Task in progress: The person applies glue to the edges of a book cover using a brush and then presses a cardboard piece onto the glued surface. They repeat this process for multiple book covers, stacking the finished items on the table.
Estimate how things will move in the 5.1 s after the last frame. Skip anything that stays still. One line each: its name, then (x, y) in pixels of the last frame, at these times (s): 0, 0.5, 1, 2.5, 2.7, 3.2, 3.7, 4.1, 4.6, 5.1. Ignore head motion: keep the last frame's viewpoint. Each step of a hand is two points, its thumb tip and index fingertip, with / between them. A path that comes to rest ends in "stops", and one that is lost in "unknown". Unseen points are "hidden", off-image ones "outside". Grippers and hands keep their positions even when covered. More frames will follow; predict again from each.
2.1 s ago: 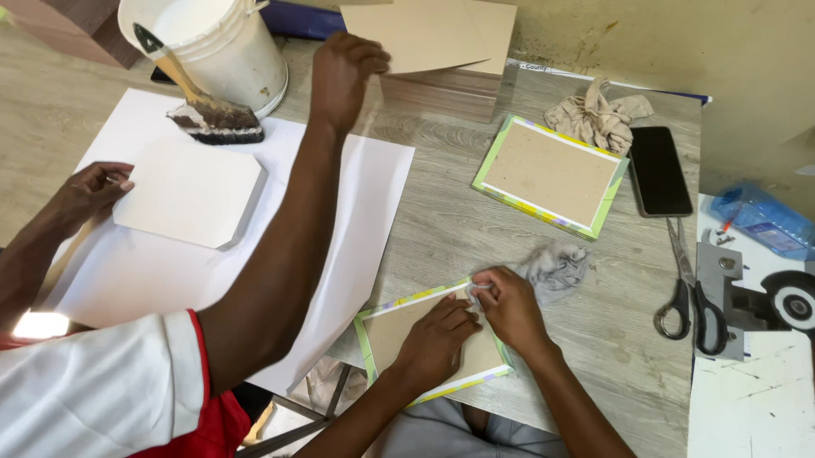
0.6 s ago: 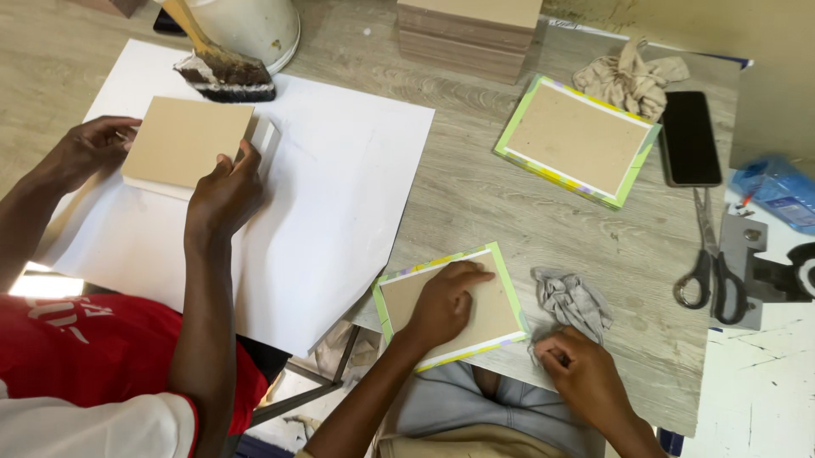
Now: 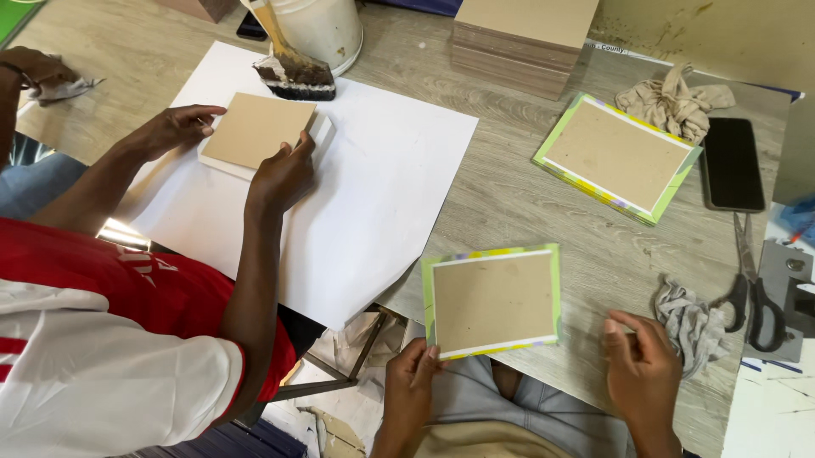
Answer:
green book cover with cardboard backing: (492, 303) (533, 296) (517, 278) (524, 287) (526, 280) (527, 282) (520, 251) (565, 286) (549, 281) (570, 263)
left hand: (434, 347)/(442, 363) (475, 291)/(489, 287) (415, 257)/(418, 257) (444, 268)/(462, 237) (456, 275)/(470, 262) (446, 276)/(460, 278) (449, 267)/(460, 281) (475, 275)/(481, 249) (489, 285)/(463, 300) (495, 309)/(499, 327)
right hand: (611, 327)/(610, 315) (559, 304)/(563, 320) (570, 310)/(563, 276) (582, 301)/(572, 290) (571, 292)/(561, 293) (569, 298)/(570, 319) (610, 293)/(603, 287) (585, 313)/(583, 330) (563, 311)/(557, 314) (577, 326)/(565, 320)

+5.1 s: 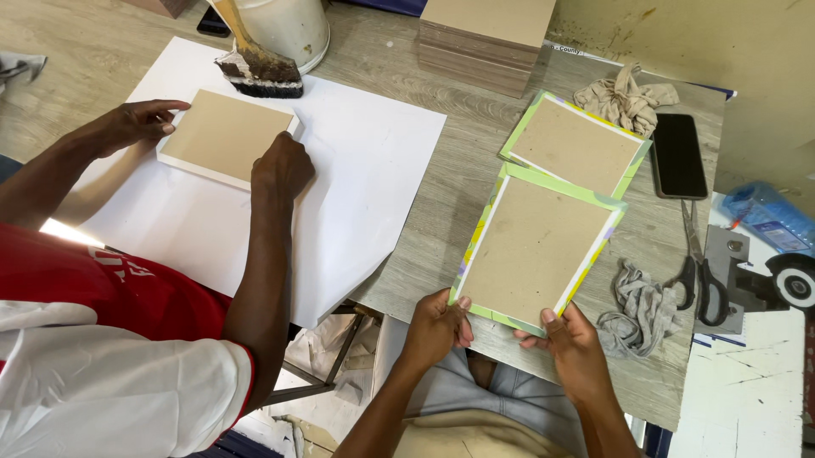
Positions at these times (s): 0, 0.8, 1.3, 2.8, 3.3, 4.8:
green book cover with cardboard backing: (537, 249) (523, 260) (575, 190) hidden hidden hidden
stack of green book covers: (576, 148) (576, 148) (576, 148) (523, 262) (521, 271) (557, 164)
left hand: (468, 297)/(472, 315) (482, 320)/(496, 352) (437, 238)/(475, 256) (478, 263)/(465, 238) (450, 255)/(461, 267) (522, 143)/(499, 140)
right hand: (546, 310)/(535, 305) (572, 319)/(555, 328) (639, 268)/(639, 242) (556, 278)/(576, 255) (597, 265)/(577, 269) (607, 177)/(605, 183)

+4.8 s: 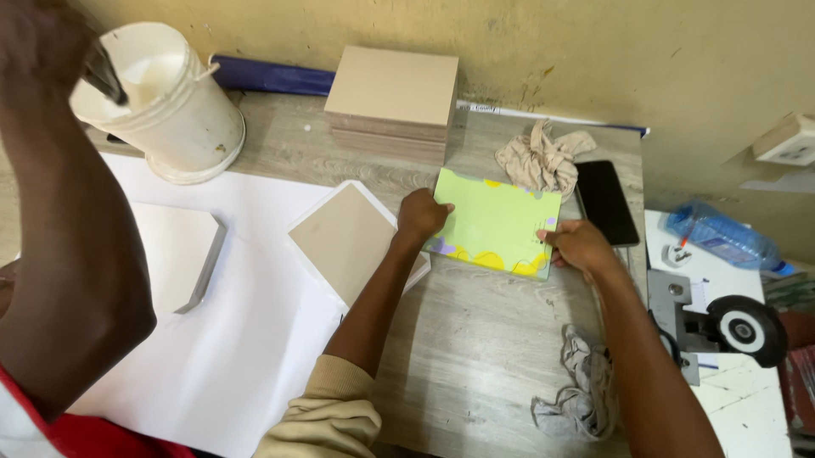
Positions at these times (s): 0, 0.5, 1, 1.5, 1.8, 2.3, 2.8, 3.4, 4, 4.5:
grey rag: (579, 385) (579, 385) (579, 385) (579, 385) (579, 385) (579, 385) (579, 385) (579, 385) (581, 313) (541, 318)
cardboard book cover with white paper flaps: (355, 244) (355, 244) (364, 247) (358, 247) (352, 250) (447, 386) (454, 407) (448, 366) (449, 388) (448, 389)
left hand: (456, 207)/(435, 204) (458, 206)/(436, 189) (309, 294)/(322, 288) (309, 301)/(310, 295) (350, 288)/(346, 270) (400, 444)/(407, 416) (415, 378)/(423, 341) (451, 349)/(459, 311) (469, 377)/(484, 347) (465, 377)/(464, 328)
right hand: (544, 235)/(544, 240) (541, 236)/(559, 248) (566, 224)/(571, 241) (548, 377)/(538, 387) (540, 411)/(537, 408) (490, 408)/(476, 373) (473, 382)/(473, 368) (479, 354)/(500, 325) (523, 340)/(524, 317) (478, 337)/(476, 348)

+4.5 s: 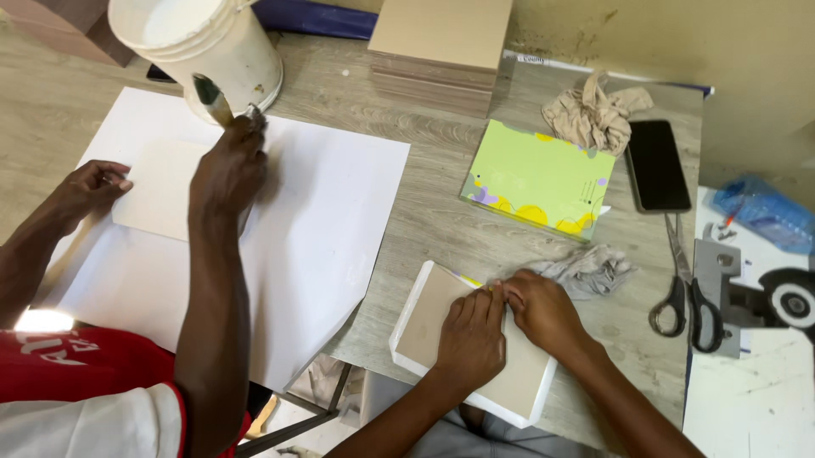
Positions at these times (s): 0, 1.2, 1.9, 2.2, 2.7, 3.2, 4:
grey rag: (585, 271) (580, 269) (647, 289) (650, 297) stops
cardboard book cover with white paper flaps: (475, 343) (475, 342) (477, 342) (477, 344) (438, 344) (481, 359) (465, 340)
left hand: (496, 330)/(498, 282) (485, 313)/(457, 285) (473, 310)/(456, 296) (426, 391)/(445, 405) (419, 382)/(416, 356) (448, 309)/(453, 294) (497, 330)/(516, 300)
right hand: (511, 294)/(507, 305) (514, 300)/(513, 306) (578, 336)/(575, 339) (585, 297)/(603, 283) (501, 325)/(497, 313) (511, 336)/(507, 308) (518, 339)/(528, 325)

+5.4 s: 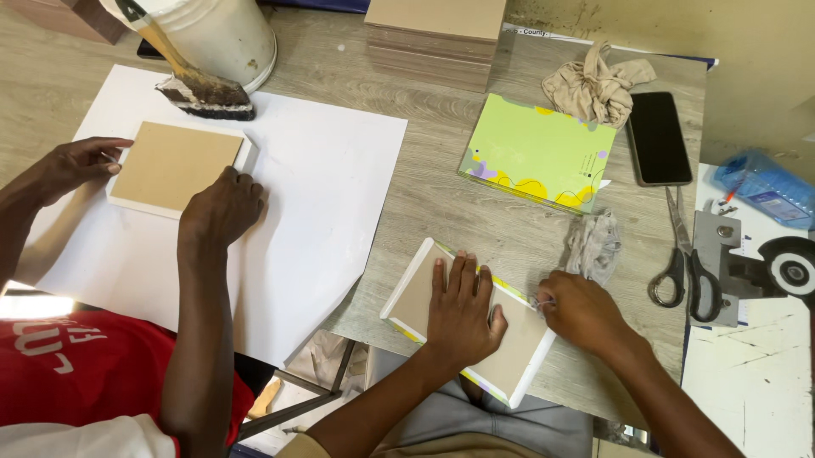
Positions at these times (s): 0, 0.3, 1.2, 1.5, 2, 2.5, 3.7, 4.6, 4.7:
grey rag: (591, 249) (560, 236) (550, 237) (562, 246) (573, 264) (639, 291) stops
cardboard book cover with white paper flaps: (471, 322) (470, 321) (468, 325) (466, 324) (466, 327) (464, 329) (552, 402) (573, 393) (570, 395)
left hand: (499, 311)/(487, 273) (504, 310)/(484, 269) (460, 295)/(457, 277) (454, 294)/(458, 278) (455, 297)/(459, 283) (454, 297)/(461, 288) (473, 329)/(465, 337) (491, 317)/(483, 330) (492, 317)/(485, 334)
right hand: (548, 305)/(547, 311) (498, 269)/(496, 275) (515, 294)/(511, 302) (494, 279)/(496, 284) (530, 318)/(532, 323) (478, 262)/(481, 250) (493, 331)/(464, 330) (507, 338)/(495, 334) (508, 337)/(500, 335)

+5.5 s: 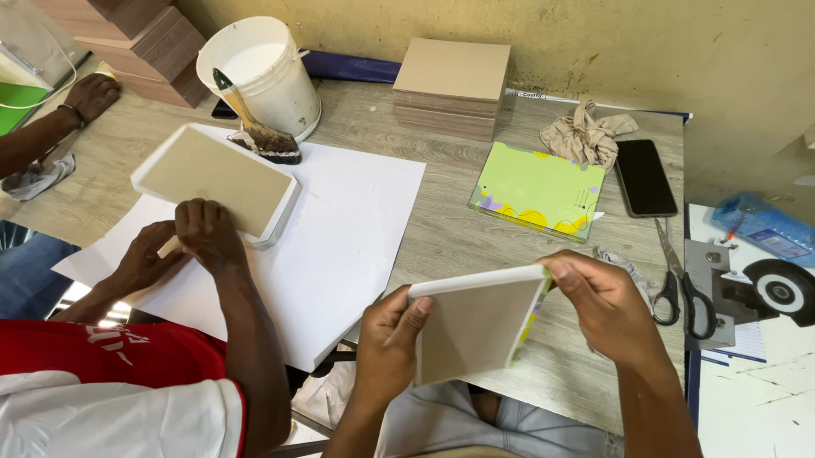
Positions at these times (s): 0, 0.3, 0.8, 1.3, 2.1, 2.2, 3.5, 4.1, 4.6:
grey rag: (624, 270) (624, 270) (624, 270) (624, 270) (624, 270) (624, 270) (624, 270) (547, 256) (518, 234)
cardboard book cover with white paper flaps: (478, 324) (490, 350) (445, 389) (450, 381) (471, 337) (478, 341) (460, 331) (454, 339) (453, 344)
left hand: (428, 300)/(439, 312) (498, 316)/(499, 314) (507, 336)/(505, 341) (483, 307)/(476, 324) (439, 261)/(454, 266) (445, 272)/(460, 278) (481, 305)/(507, 283) (483, 312)/(486, 307) (479, 309)/(487, 306)
right hand: (556, 262)/(530, 283) (489, 321)/(483, 306) (510, 328)/(513, 328) (493, 312)/(493, 311) (527, 280)/(518, 280) (527, 282)/(519, 280) (542, 350)/(527, 332) (507, 303)/(513, 307) (478, 272)/(480, 275)

